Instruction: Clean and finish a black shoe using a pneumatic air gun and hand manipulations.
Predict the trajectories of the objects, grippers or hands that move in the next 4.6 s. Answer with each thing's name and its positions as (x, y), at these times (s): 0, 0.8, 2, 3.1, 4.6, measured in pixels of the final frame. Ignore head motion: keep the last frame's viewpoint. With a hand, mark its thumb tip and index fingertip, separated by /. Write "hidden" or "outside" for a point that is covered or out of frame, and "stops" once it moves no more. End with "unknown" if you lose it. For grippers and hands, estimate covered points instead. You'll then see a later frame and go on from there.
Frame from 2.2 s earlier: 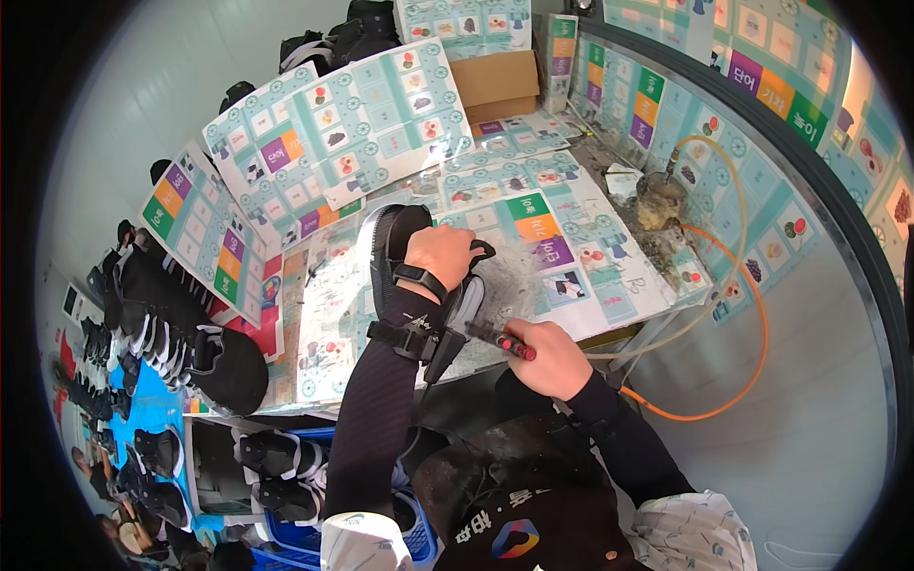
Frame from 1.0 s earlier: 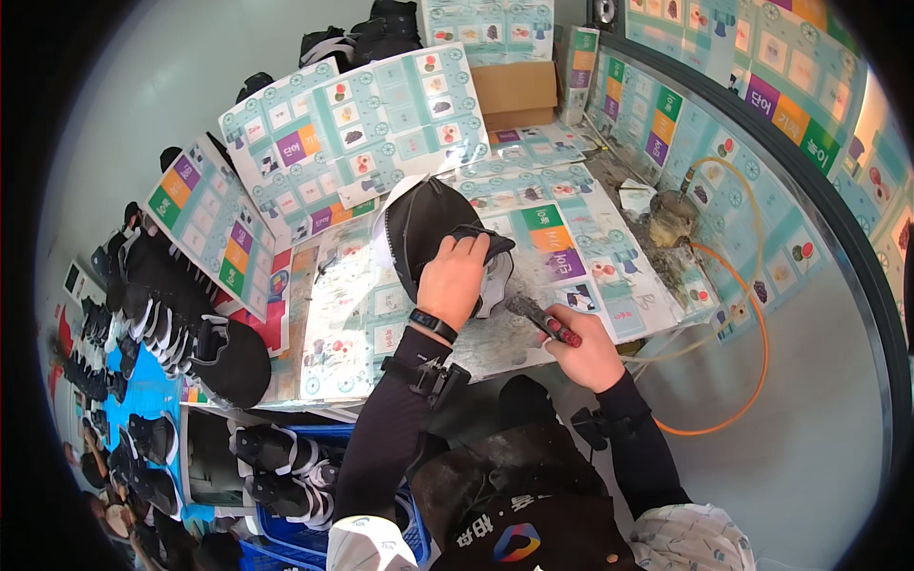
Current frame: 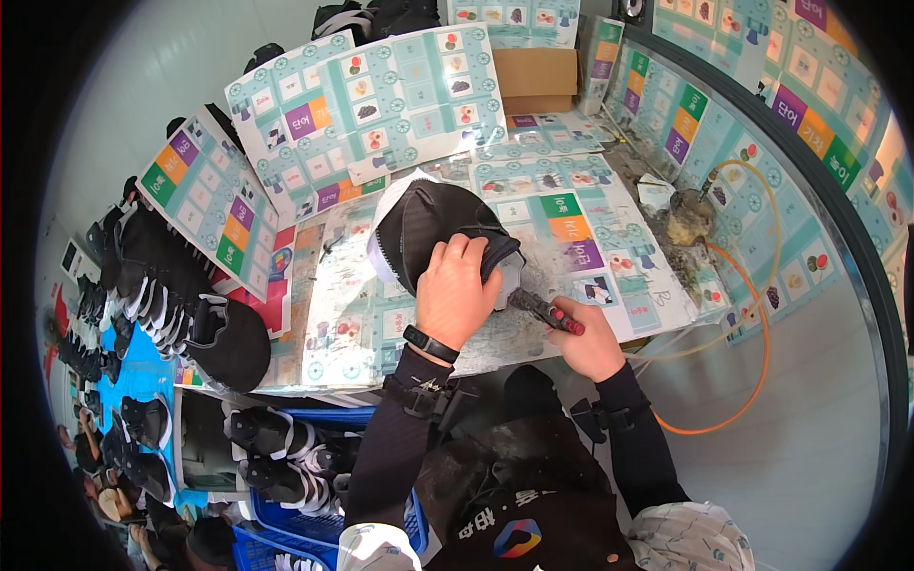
pneumatic spray gun with red knob: (544, 310) (544, 316) (544, 343) (540, 339) (589, 284)
black shoe upper with gray lining: (440, 238) (431, 272) (430, 303) (427, 307) (414, 307)
left hand: (492, 264)/(484, 239) (465, 308)/(456, 280) (452, 371)/(445, 341) (447, 368)/(443, 342) (353, 341)/(350, 324)
right hand: (557, 322)/(556, 310) (550, 335)/(551, 327) (549, 364)/(549, 356) (549, 351)/(547, 341) (547, 307)/(569, 264)

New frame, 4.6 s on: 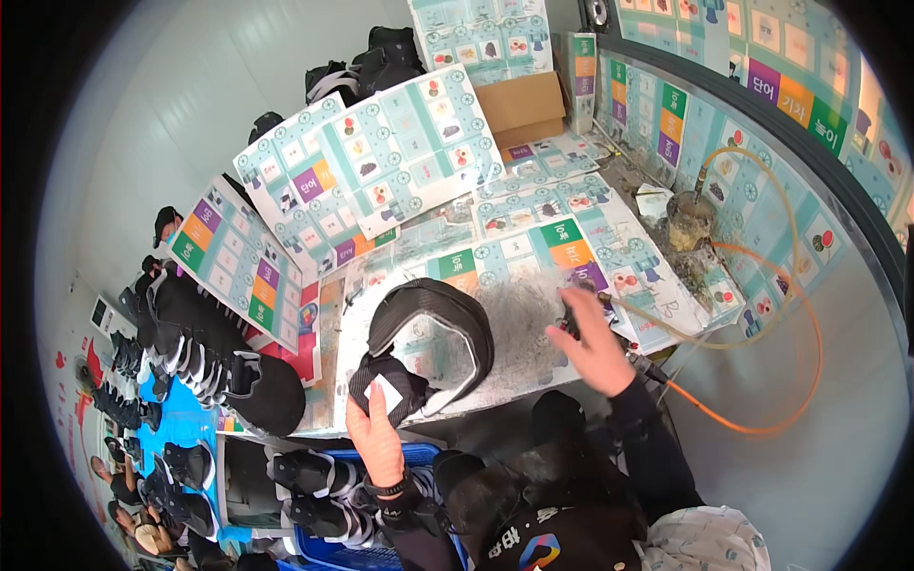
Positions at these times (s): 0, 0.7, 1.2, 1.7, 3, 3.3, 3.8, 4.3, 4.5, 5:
pneumatic spray gun with red knob: (583, 308) (596, 318) (586, 307) (581, 317) (587, 360) (573, 382) (556, 387) (581, 375) (601, 368) (566, 408)
black shoe upper with gray lining: (426, 347) (437, 370) (420, 350) (456, 320) (443, 307) (471, 300) (472, 303) (471, 300) (459, 295) (479, 313)
left hand: (372, 382)/(370, 367) (365, 400)/(364, 383) (346, 376)/(350, 359) (420, 305)/(421, 309) (394, 286)/(396, 288) (439, 264)/(433, 277) (439, 277)/(431, 280) (439, 275)/(433, 279) (422, 255)/(417, 252) (444, 270)/(437, 261)
right hand: (548, 335)/(567, 290) (508, 329)/(510, 313) (588, 343)/(596, 302) (573, 338)/(579, 319) (577, 383)/(572, 371) (562, 401)/(563, 389) (553, 402)/(558, 391) (573, 390)/(576, 376) (594, 390)/(592, 371) (563, 423)/(566, 412)

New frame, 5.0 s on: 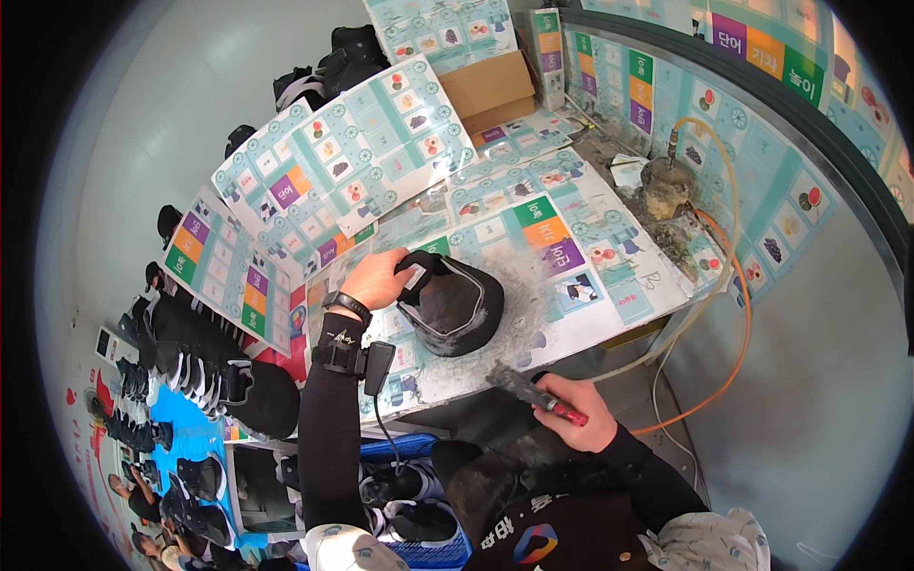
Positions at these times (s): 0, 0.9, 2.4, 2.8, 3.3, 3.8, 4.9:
pneumatic spray gun with red knob: (536, 394) (538, 387) (541, 368) (533, 371) (543, 375) (581, 313) (552, 290)
black shoe upper with gray lining: (451, 304) (450, 304) (446, 299) (446, 302) (446, 301) (402, 285) (197, 485)
left hand: (412, 266)/(406, 258) (407, 272)/(405, 259) (409, 267)/(422, 257) (407, 266)/(422, 259) (405, 268)/(423, 259) (347, 266)/(352, 248) (172, 494)/(159, 491)
right hand: (540, 409)/(542, 397) (540, 402)/(540, 383) (542, 387)/(535, 368) (533, 389)/(535, 377) (544, 392)/(546, 379) (581, 335)/(579, 312) (557, 335)/(544, 320)

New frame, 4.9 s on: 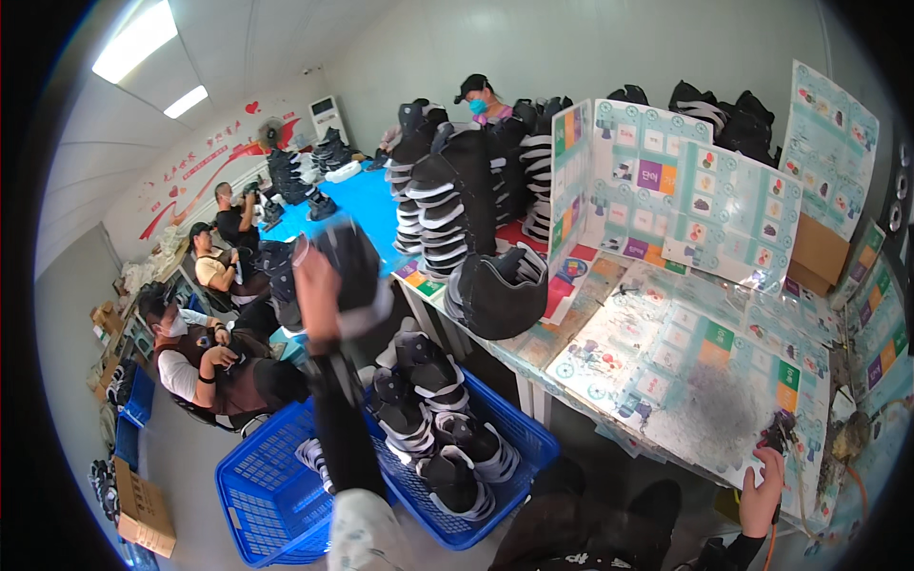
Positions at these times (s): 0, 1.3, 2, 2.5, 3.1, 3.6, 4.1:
black shoe upper with gray lining: (497, 293) (509, 279) (533, 269) (661, 436) (675, 443) (671, 451) (684, 461)
left hand: (325, 258)/(310, 241) (527, 266)/(534, 261) (498, 307)/(496, 291) (654, 408)/(663, 378) (656, 429)/(662, 417) (659, 421)/(651, 428) (682, 395)/(695, 385)
right hand: (753, 470)/(758, 453) (709, 474)/(711, 463) (696, 465)/(717, 433) (709, 436)/(724, 410) (706, 462)/(718, 444) (718, 446)/(721, 445) (730, 453)/(748, 410)

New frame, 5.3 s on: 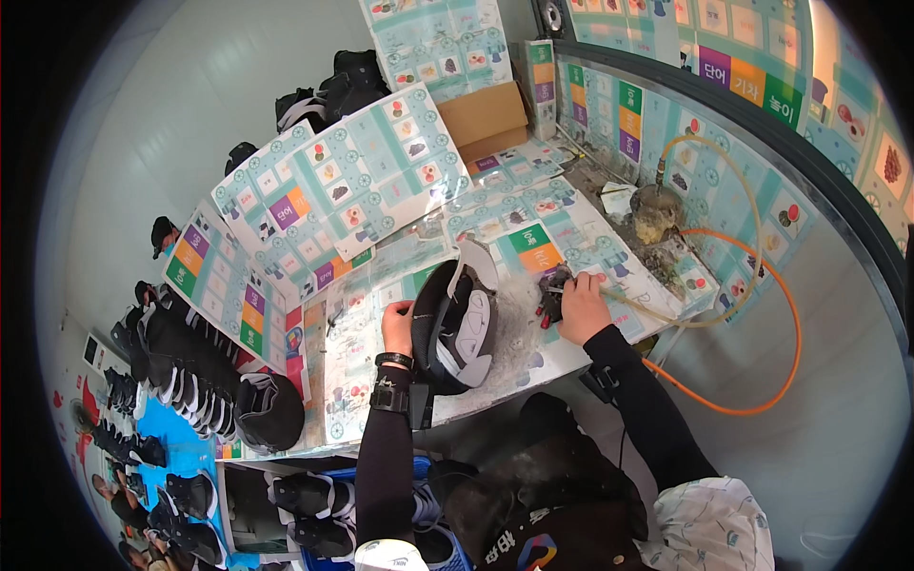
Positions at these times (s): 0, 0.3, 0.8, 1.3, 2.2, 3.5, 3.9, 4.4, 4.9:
pneumatic spray gun with red knob: (557, 294) (555, 284) (545, 338) (529, 358) (534, 365) (521, 339) (507, 341) (516, 347) (497, 373)
black shoe upper with gray lining: (454, 321) (453, 321) (462, 320) (461, 324) (463, 329) (453, 320) (449, 318) (449, 320) (439, 354)
left hand: (416, 297)/(411, 299) (414, 298)/(408, 301) (423, 295)/(415, 296) (422, 298)/(414, 298) (420, 303)/(414, 302) (412, 294)/(399, 307) (403, 291)/(388, 303) (407, 297)/(393, 284) (398, 324)/(395, 306)
right hand: (567, 309)/(571, 285) (564, 297)/(569, 288) (554, 350)/(556, 345) (539, 366)/(540, 359) (546, 376)/(547, 370) (530, 350)/(531, 339) (521, 354)/(520, 342) (524, 355)/(527, 342) (514, 378)/(512, 369)

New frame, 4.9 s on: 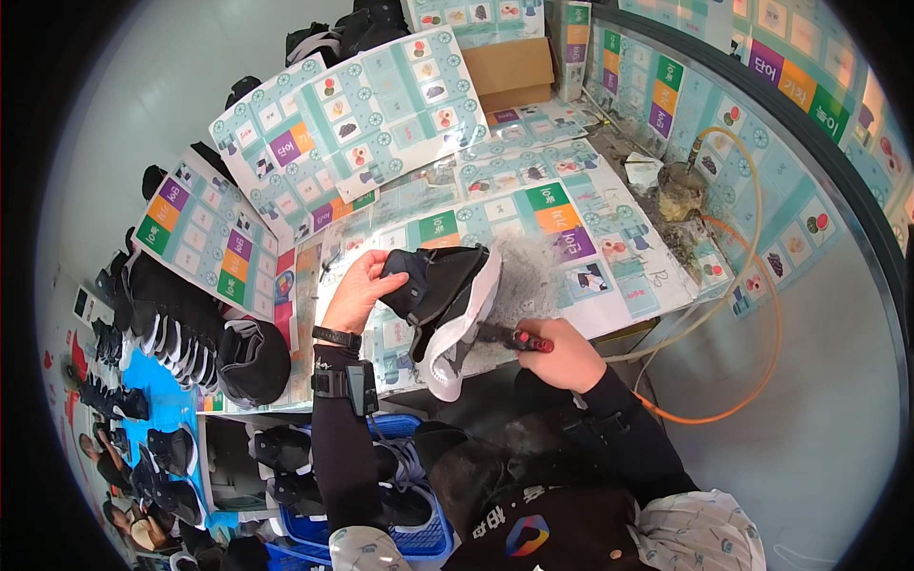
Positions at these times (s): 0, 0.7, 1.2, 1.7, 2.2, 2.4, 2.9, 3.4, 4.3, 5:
pneumatic spray gun with red knob: (513, 337) (523, 336) (546, 316) (513, 319) (514, 337) (526, 314) (533, 322) (535, 326) (602, 327) (587, 322)
black shoe upper with gray lining: (446, 310) (441, 323) (437, 308) (444, 322) (441, 324) (444, 324) (445, 325) (446, 325) (467, 283) (450, 268)
left hand: (405, 274)/(403, 254) (392, 283)/(397, 266) (385, 236)/(396, 244) (401, 259)/(402, 272) stops
right hand: (527, 344)/(525, 334) (530, 349)/(530, 339) (546, 339)/(545, 333) (523, 327)/(525, 320) (521, 348)/(518, 337) (530, 327)/(534, 324) (540, 338)/(540, 327) (541, 342)/(541, 331) (606, 346)/(593, 333) (588, 342)/(582, 322)

